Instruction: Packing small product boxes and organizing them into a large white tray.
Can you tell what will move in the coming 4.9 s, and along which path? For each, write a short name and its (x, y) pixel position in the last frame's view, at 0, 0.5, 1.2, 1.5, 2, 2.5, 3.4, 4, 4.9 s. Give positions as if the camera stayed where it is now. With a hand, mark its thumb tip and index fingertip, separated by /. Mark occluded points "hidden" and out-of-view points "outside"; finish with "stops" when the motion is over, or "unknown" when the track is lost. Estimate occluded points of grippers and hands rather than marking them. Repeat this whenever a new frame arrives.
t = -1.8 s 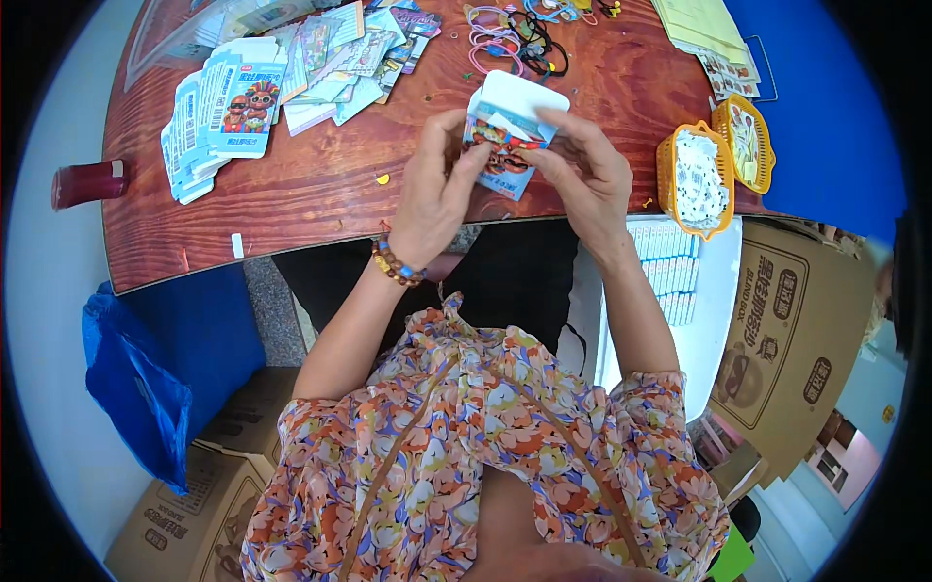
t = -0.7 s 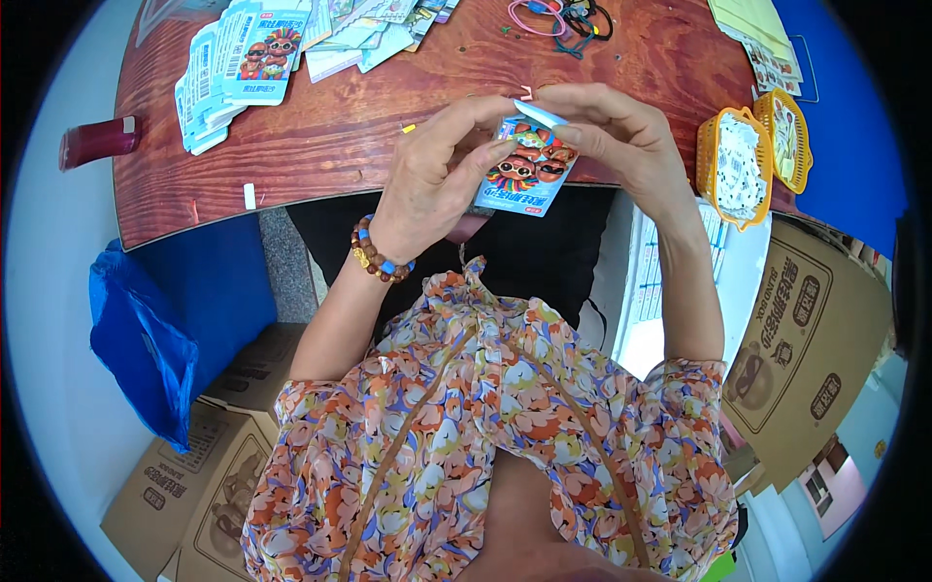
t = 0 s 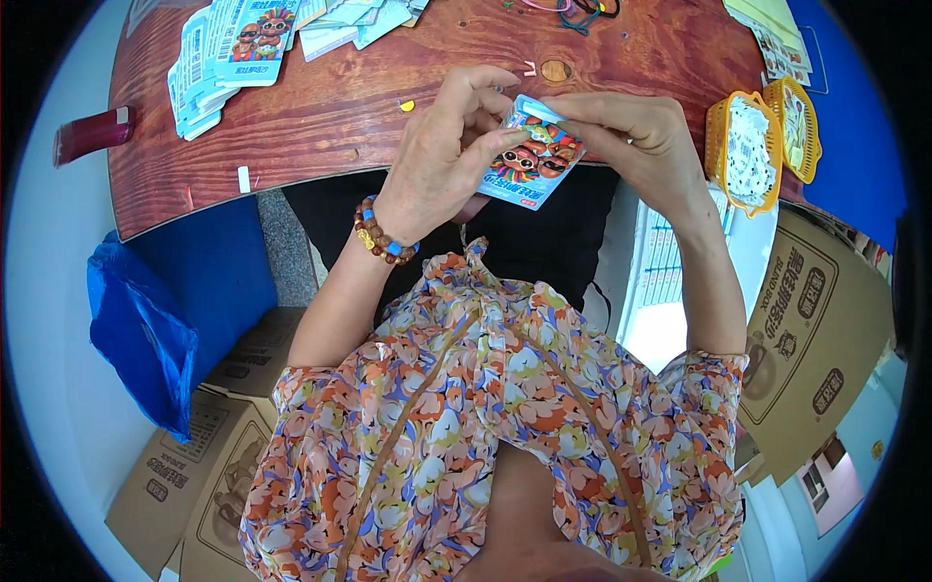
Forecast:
small blue cartoon box: (532, 156) (542, 162) (565, 169) (589, 202) (713, 299) (699, 261) (734, 248) (725, 250) (719, 255)
left hand: (514, 136)/(507, 81) (527, 138)/(534, 104) (536, 153)/(546, 126) (575, 188)/(590, 152) (602, 244)/(628, 211) (698, 248)/(712, 246) (727, 228)/(735, 233) (721, 232)/(732, 239) (716, 236)/(727, 247)
right hand: (573, 126)/(549, 101) (575, 162)/(566, 115) (592, 160)/(588, 130) (599, 231)/(594, 201) (707, 309)/(709, 307) (680, 266)/(693, 251) (697, 243)/(708, 244) stops

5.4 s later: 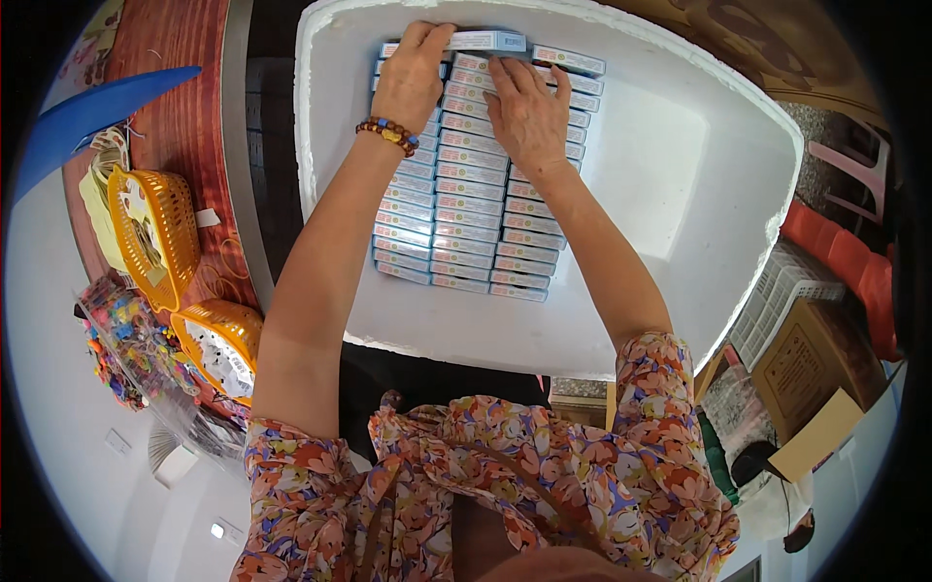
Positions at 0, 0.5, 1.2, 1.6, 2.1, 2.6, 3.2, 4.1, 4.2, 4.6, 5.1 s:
left hand: (433, 57)/(453, 29) (455, 64)/(473, 40) (473, 66)/(480, 41) (495, 93)/(491, 47) (496, 96)/(485, 46) (477, 106)/(439, 54) (478, 107)/(441, 54) (452, 162)/(424, 110) (453, 178)/(421, 126) (452, 276)/(428, 231) (305, 443)/(288, 442)
right hand: (494, 94)/(493, 62) (494, 99)/(492, 66) (523, 89)/(513, 57) (519, 89)/(519, 55) (514, 83)/(511, 51) (475, 73)/(467, 44) (474, 75)/(469, 44) (567, 85)/(569, 57) (570, 82)/(577, 53) (555, 86)/(558, 57) (585, 27)/outside

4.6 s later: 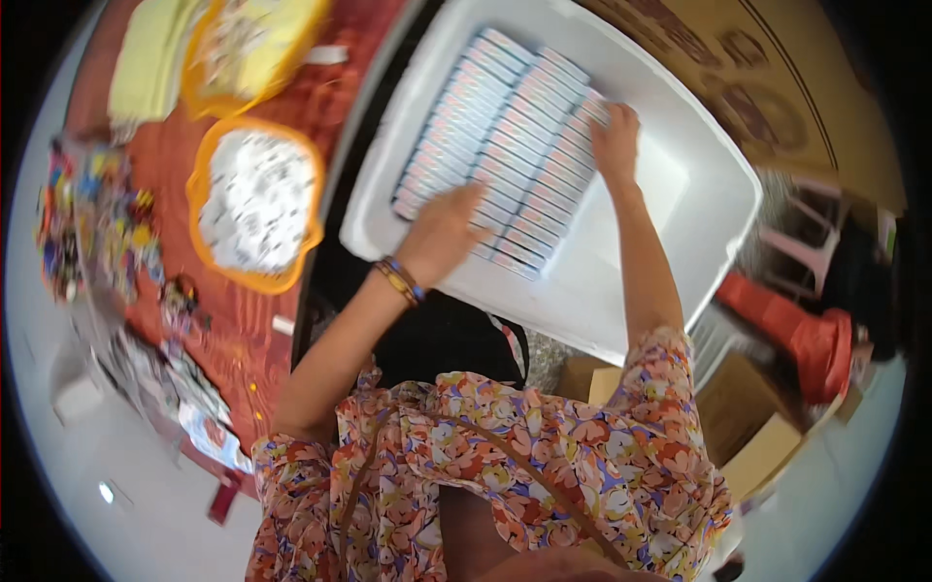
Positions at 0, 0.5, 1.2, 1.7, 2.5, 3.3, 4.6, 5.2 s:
small blue cartoon box: (213, 434) (213, 434) (210, 414) (209, 433) (233, 443) (230, 433) (255, 449) (266, 441)
left hand: (492, 232)/(485, 185) (269, 366)/(249, 358) (235, 391)/(212, 412) (221, 412)/(212, 426) (262, 412)/(226, 422) (259, 395)/(236, 396) (279, 412)/(248, 400) (287, 411)/(253, 394)
right hand: (603, 125)/(614, 106) (647, 92)/(658, 75) (230, 345)/(213, 361) (238, 372)/(229, 381) (232, 393)/(231, 384) (245, 389)/(219, 381) (235, 396)/(238, 390) (255, 386)/(252, 383)

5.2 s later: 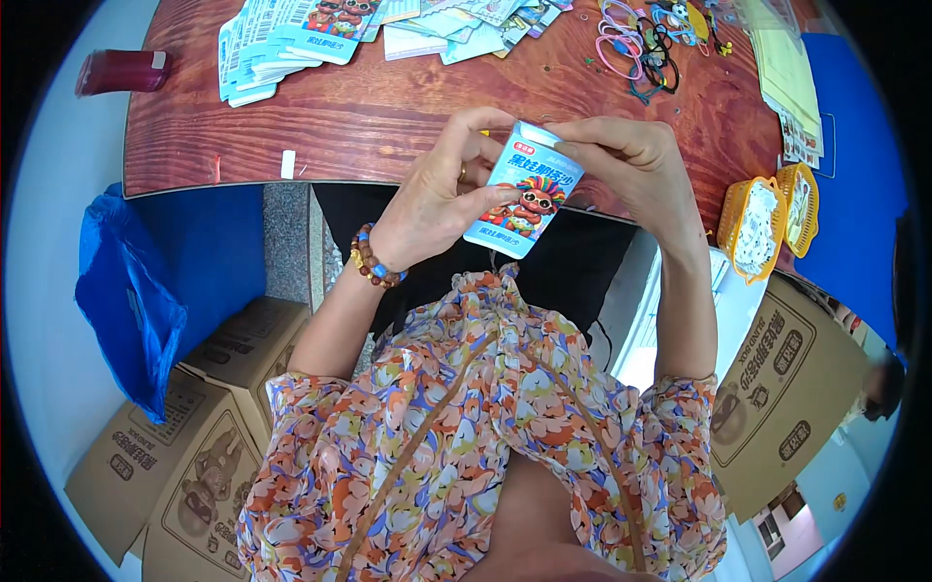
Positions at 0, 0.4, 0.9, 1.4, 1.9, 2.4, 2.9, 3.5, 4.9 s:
small blue cartoon box: (526, 194) (523, 188) (525, 186) (530, 182) (523, 118) (452, 109) (447, 93) (468, 84) (514, 89)
shiny picture card packet: hidden hidden hidden hidden hidden hidden (553, 34) (566, 76) (545, 80)
left hand: (513, 193)/(506, 121) (515, 189)/(508, 110) (519, 188)/(515, 103) (524, 177)/(535, 114) (524, 156)/(467, 48) (491, 146)/(396, 57) (467, 132)/(404, 59) (476, 129)/(440, 46) (508, 127)/(491, 42)
right hand: (568, 148)/(550, 132) (562, 171)/(544, 135) (542, 163)/(526, 127) (564, 159)/(556, 124) (566, 103)/(543, 95) (488, 8)/outside (580, 29)/(586, 35) (640, 53)/(637, 53) (572, 91)/(570, 71)

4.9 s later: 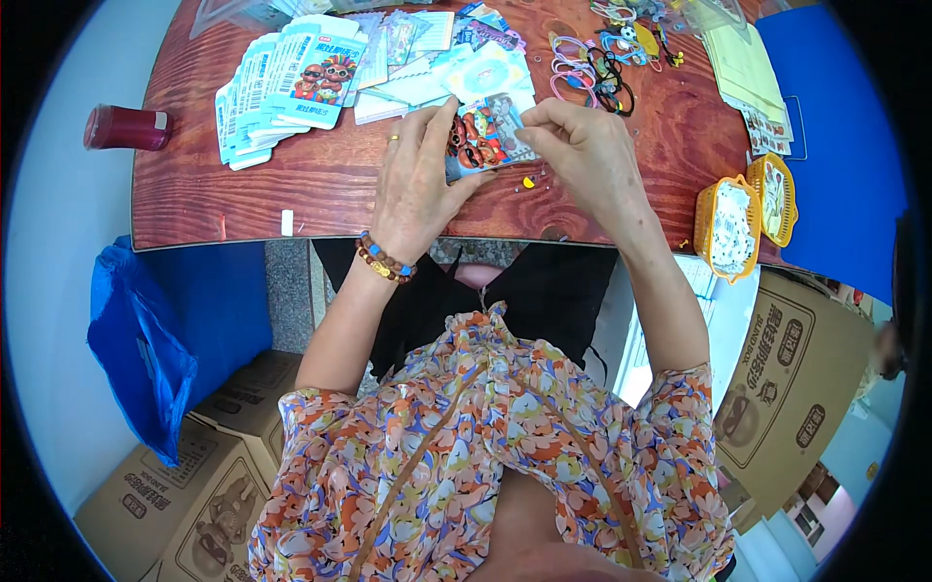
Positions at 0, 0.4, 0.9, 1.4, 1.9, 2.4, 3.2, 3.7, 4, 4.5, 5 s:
small blue cartoon box: (479, 138) (477, 137) (488, 137) (484, 129) (488, 129) (488, 131) (508, 147) (506, 152) (506, 156) (518, 156) (521, 155)
pink hair tie: (572, 87) (572, 87) (572, 87) (572, 87) (572, 87) (572, 87) (591, 102) (539, 157) (538, 152) (555, 163) (573, 190)
left hand: (479, 173)/(453, 98) (478, 174)/(451, 100) (481, 175)/(461, 102) (481, 165)/(456, 94) (483, 164)/(461, 89) (481, 168)/(464, 94) (509, 197)/(479, 107) (498, 192)/(491, 111) (495, 204)/(487, 111) (509, 203)/(493, 113) (515, 197)/(499, 109)
right hand: (532, 132)/(528, 114) (536, 126)/(534, 117) (523, 144)/(532, 141) (538, 125)/(552, 128) (531, 133)/(545, 125) (522, 134)/(526, 128) (610, 98)/(608, 90) (583, 172)/(534, 142) (580, 151)/(557, 133) (562, 139)/(553, 113) (570, 160)/(571, 145)

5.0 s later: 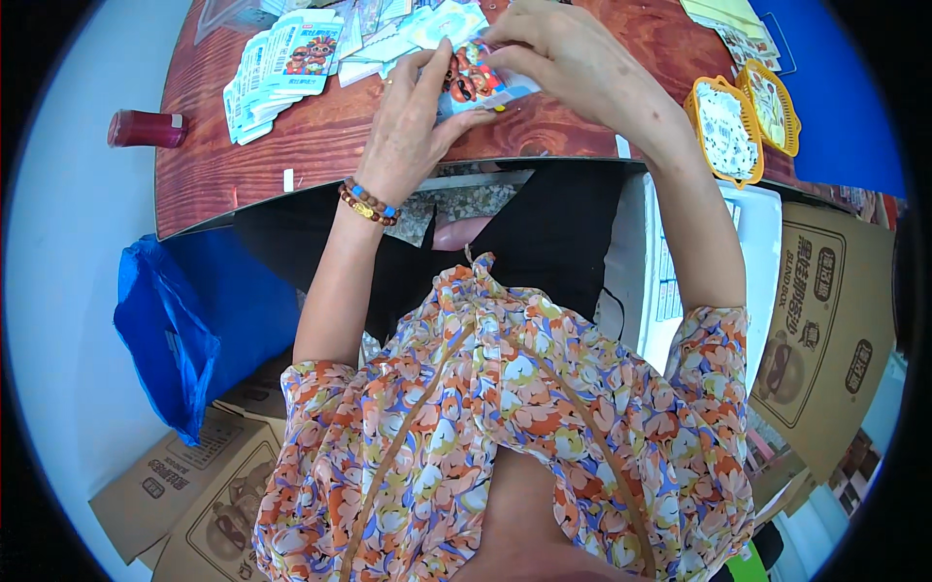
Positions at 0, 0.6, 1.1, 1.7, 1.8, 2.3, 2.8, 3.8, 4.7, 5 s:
small blue cartoon box: (478, 79) (475, 86) (489, 99) (498, 118) (495, 118) (485, 98) (506, 56) (598, 107) (609, 105) (646, 111)
yellow keychain charm: outside outside outside (553, 1) stops
pale star trinket: hidden hidden hidden hidden hidden outside (553, 4) hidden hidden hidden
small white sachet: hidden hidden hidden hidden hidden hidden hidden (718, 133) (726, 132) (698, 111)
left hand: (483, 119)/(447, 42) (479, 126)/(437, 54) (479, 134)/(459, 70) (486, 157)/(474, 89) (485, 157)/(472, 89) (480, 138)/(450, 61) (503, 101)/(464, 29) (577, 146)/(571, 65) (588, 140)/(592, 61) (612, 142)/(626, 69)
right hand: (501, 54)/(507, 48) (513, 62)/(494, 30) (591, 8)/outside (586, 24)/(562, 2) (589, 19)/(573, 5) outside (565, 5)/(565, 6) (718, 133)/(719, 129) (724, 125)/(726, 126) (705, 103)/(703, 94)

